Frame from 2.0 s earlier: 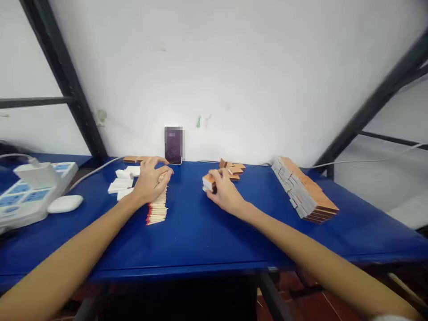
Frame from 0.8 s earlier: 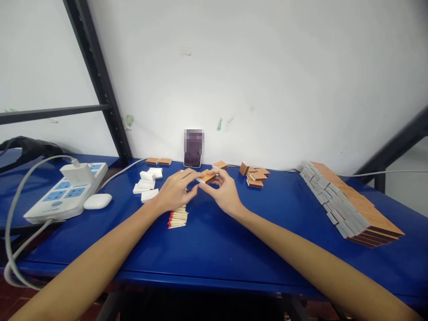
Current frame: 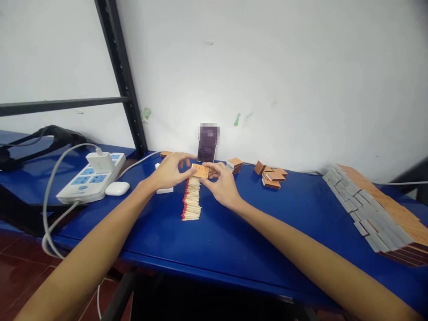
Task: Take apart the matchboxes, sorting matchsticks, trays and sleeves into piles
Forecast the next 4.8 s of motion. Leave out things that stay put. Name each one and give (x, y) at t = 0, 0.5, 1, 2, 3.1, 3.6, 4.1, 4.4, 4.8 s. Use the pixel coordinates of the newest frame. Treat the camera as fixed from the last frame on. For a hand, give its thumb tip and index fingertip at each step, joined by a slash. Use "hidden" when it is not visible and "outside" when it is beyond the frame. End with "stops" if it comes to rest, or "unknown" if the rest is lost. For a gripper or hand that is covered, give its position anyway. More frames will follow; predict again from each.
orange matchbox sleeve: (200, 171) (203, 165) (201, 164) (200, 166) (211, 178) (264, 172) (256, 178) stops
white matchbox tray: (201, 166) (197, 162) (194, 164) (194, 166) (196, 167) (197, 163) (183, 157) (175, 162) (178, 167)
left hand: (195, 169)/(196, 162) (185, 166)/(196, 166) (186, 170)/(194, 169) (193, 169)/(197, 166) (190, 169)/(195, 164) (193, 165)/(196, 161) (181, 161)/(185, 155) (174, 160)/(177, 156) (180, 158)/(182, 160)
right hand: (201, 178)/(201, 165) (202, 170)/(203, 162) (200, 170)/(201, 162) (200, 171)/(201, 162) (214, 184)/(211, 173) (266, 173)/(271, 171) (206, 181)/(207, 176) (195, 174)/(204, 169) (188, 174)/(202, 166)

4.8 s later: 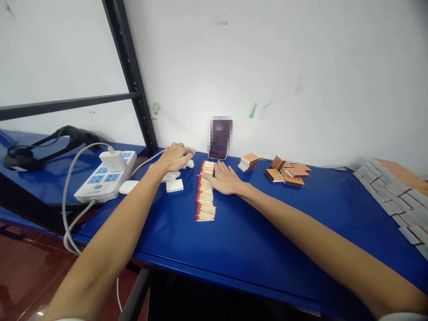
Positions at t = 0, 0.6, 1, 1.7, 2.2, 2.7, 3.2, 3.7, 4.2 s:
orange matchbox sleeve: (251, 158) (251, 157) (251, 156) (224, 162) (216, 158) (212, 166) (223, 169) (280, 145) (290, 159)
white matchbox tray: hidden hidden (243, 156) (213, 162) (208, 164) (204, 165) (208, 168) stops
left hand: (191, 154)/(193, 156) (191, 160)/(188, 169) (188, 154)/(186, 161) (211, 155)/(212, 159) (209, 158)/(209, 158) (204, 169)/(205, 165) (202, 172)/(204, 167) (203, 171)/(205, 166) (204, 168)/(205, 163)
right hand: (200, 171)/(213, 162) (252, 164)/(236, 150) (255, 160)/(241, 154) (227, 166)/(218, 158) (213, 168)/(210, 159) (214, 171)/(212, 166) (225, 176)/(218, 166) (280, 151)/(280, 146) (286, 149)/(295, 147)

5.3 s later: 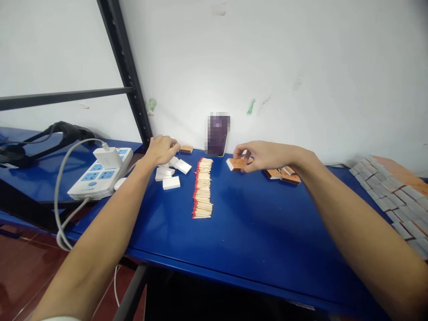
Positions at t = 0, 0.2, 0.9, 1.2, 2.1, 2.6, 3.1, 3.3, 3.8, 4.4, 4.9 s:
orange matchbox sleeve: (237, 163) (232, 160) (221, 162) (213, 160) (210, 166) (224, 166) (282, 141) (290, 144) (292, 168) hidden hidden
white matchbox tray: (229, 164) (223, 162) (212, 164) (205, 157) (201, 166) (204, 168) (204, 167) (205, 167) (205, 164) (197, 154) (185, 158)
left hand: (179, 146)/(179, 153) (194, 152)/(196, 154) (196, 159)/(192, 166) (198, 160)/(206, 152) (200, 173)/(199, 164) (198, 174)/(197, 166) (198, 173)/(198, 165) (199, 173)/(198, 165) (200, 170)/(199, 163) (190, 159)/(190, 153) (184, 152)/(179, 149)
right hand: (244, 171)/(237, 164) (238, 167)/(230, 158) (225, 169)/(219, 161) (216, 155)/(215, 164) (211, 165)/(212, 165) (223, 164)/(227, 166) (287, 138)/(291, 142) (294, 142)/(298, 146) (285, 139)/(285, 141) (251, 169)/(242, 161) (243, 173)/(238, 168)

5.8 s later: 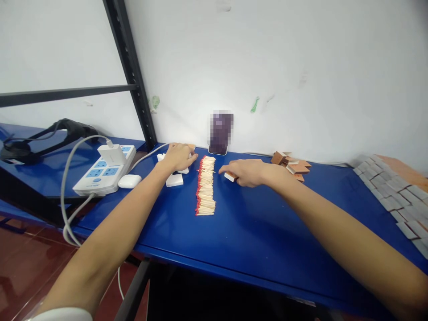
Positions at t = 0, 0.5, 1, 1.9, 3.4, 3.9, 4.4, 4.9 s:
red-tipped matchstick: hidden (198, 162) (199, 164) (200, 162) (208, 151) (209, 154) hidden hidden
left hand: (198, 155)/(193, 158) (195, 157)/(198, 155) (192, 160)/(198, 162) (193, 167)/(193, 168) (201, 152)/(210, 151) (196, 146)/(203, 145) (195, 156)/(193, 155) (194, 154)/(192, 153)
right hand: (241, 180)/(220, 176) (236, 178)/(218, 174) (241, 179)/(226, 176) (208, 156)/(202, 155) (211, 153)/(212, 156) (214, 157)/(214, 161) (221, 157)/(219, 158) (239, 178)/(234, 172)

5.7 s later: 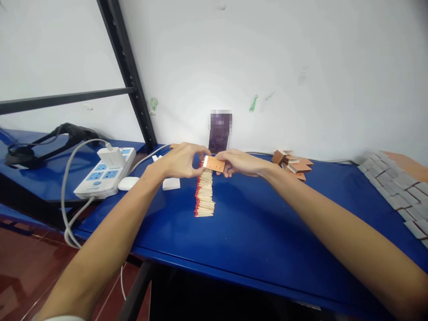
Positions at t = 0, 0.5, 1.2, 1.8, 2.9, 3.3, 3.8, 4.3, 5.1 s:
orange matchbox sleeve: (215, 164) (211, 165) (217, 173) (272, 137) hidden hidden hidden hidden hidden
white matchbox tray: (205, 161) (201, 164) (204, 172) (206, 171) (184, 157) (183, 162) hidden hidden hidden
orange matchbox with white tray: (256, 162) (256, 162) (256, 162) (256, 162) (253, 163) (251, 155) (243, 155) (235, 177) (226, 166)
left hand: (202, 168)/(211, 157) (204, 173)/(203, 164) (201, 179)/(199, 171) (201, 179)/(200, 170) (182, 162)/(178, 154) (187, 157)/(188, 153) (193, 165)/(198, 161) (196, 171)/(192, 169) (195, 170)/(192, 170)
right hand: (216, 157)/(214, 168) (210, 175)/(213, 165) (220, 180)/(222, 175) (268, 145)/(275, 144) (252, 169)/(243, 160) (247, 155)/(242, 151) (240, 152)/(237, 148) (228, 175)/(226, 181) (224, 177)/(212, 175)

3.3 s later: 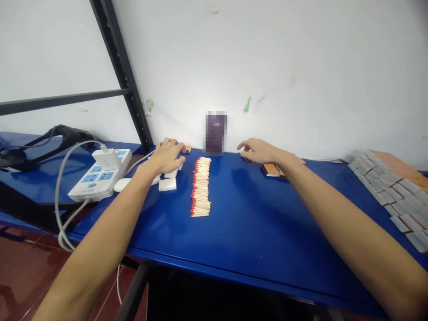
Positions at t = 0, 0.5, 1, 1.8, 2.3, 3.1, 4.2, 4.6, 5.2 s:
orange matchbox with white tray: (247, 156) (239, 156) (231, 178) (221, 167) (214, 159) (211, 152) (203, 148) (203, 158) (208, 163)
left hand: (183, 158)/(184, 154) (190, 167)/(194, 162) (192, 172)/(189, 170) (192, 171)/(189, 171) (194, 156)/(197, 156) (208, 162)/(211, 146) (210, 161)/(207, 141) (208, 166)/(208, 155) (208, 172)/(210, 159)
right hand: (243, 156)/(237, 152) (236, 153)/(233, 149) (224, 176)/(222, 182) (220, 177)/(209, 176) (212, 155)/(216, 150) (216, 145)/(214, 147) (212, 155)/(205, 141) (212, 160)/(208, 154) (215, 166)/(210, 157)

